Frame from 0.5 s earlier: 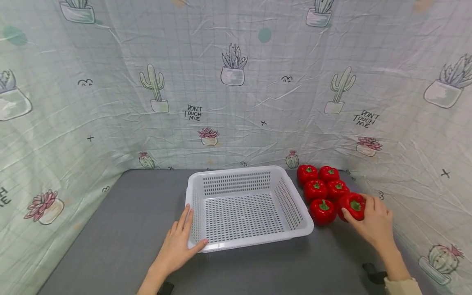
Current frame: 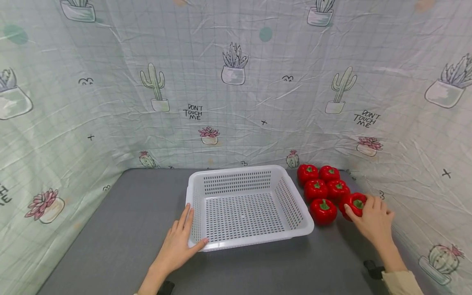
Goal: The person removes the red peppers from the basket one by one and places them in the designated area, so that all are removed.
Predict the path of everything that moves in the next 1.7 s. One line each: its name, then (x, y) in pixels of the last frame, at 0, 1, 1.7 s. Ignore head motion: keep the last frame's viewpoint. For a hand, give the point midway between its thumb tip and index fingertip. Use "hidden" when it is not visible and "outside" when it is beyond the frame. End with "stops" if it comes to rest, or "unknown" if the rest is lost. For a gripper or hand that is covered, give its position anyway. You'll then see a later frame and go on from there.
red bell pepper: (354, 206) (348, 211) (347, 214)
right hand: (357, 203) (347, 209) (347, 214)

